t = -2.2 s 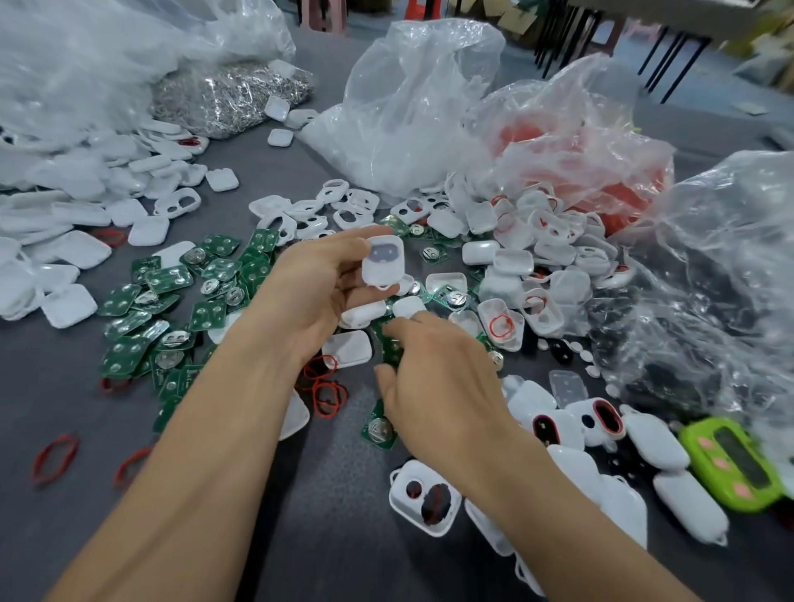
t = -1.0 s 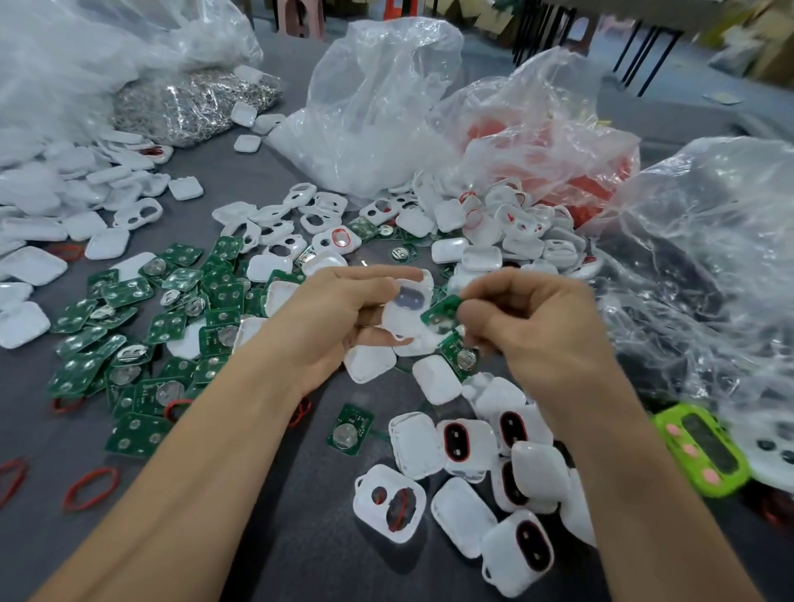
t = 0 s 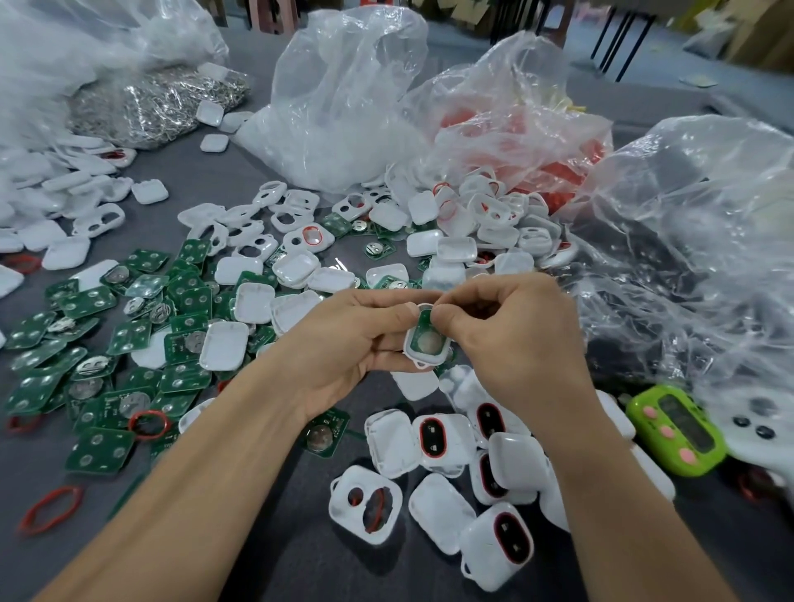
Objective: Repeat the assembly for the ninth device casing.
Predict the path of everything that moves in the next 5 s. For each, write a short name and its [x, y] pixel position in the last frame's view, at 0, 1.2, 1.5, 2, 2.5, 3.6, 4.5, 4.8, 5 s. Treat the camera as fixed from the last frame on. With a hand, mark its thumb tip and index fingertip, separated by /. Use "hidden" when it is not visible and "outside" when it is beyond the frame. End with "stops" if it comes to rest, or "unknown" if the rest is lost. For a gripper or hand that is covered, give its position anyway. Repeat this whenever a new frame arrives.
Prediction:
white front casing with red-rimmed black window: [426, 340] [419, 329] [422, 333] [411, 324] [399, 314] stops
green circuit board with coin battery: [427, 333] [422, 322] [423, 327] [413, 321] [401, 309] stops
white plastic back cover: hidden hidden hidden hidden [502, 270] [441, 270] [482, 337] [472, 338] [464, 304]
left hand: [421, 313]/[445, 304] [417, 329]/[437, 299] [421, 337]/[439, 302] [418, 324]/[436, 307] [406, 313]/[422, 294] stops
right hand: [430, 309]/[433, 314] [442, 308]/[439, 298] [440, 317]/[439, 307] [465, 295]/[463, 288] [509, 274]/[496, 270] [449, 299]/[438, 243] [447, 324]/[498, 330] [458, 338]/[479, 313] [443, 317]/[471, 297]

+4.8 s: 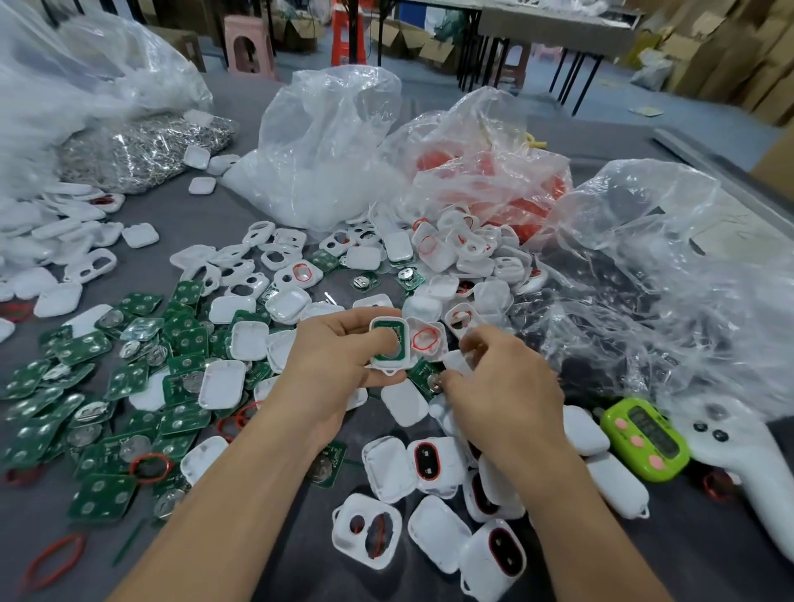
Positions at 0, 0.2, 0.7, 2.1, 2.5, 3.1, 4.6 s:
white front casing with red-rimmed black window: [390, 344] [393, 344] [391, 344] [421, 360] [421, 364] [450, 337] [429, 358]
white plastic back cover: [457, 362] [448, 332] [410, 336] [422, 354] [421, 359] [450, 333] hidden
left hand: [393, 344]/[402, 325] [394, 345]/[404, 323] [380, 320]/[411, 315] [407, 339]/[435, 329] [415, 341]/[433, 331] [433, 350]/[448, 336] [426, 349]/[445, 324]
right hand: [444, 364]/[462, 339] [429, 346]/[453, 326] [392, 335]/[414, 337] [427, 351]/[428, 345] [430, 346]/[430, 339] [459, 314]/[446, 317] [428, 370]/[402, 351]

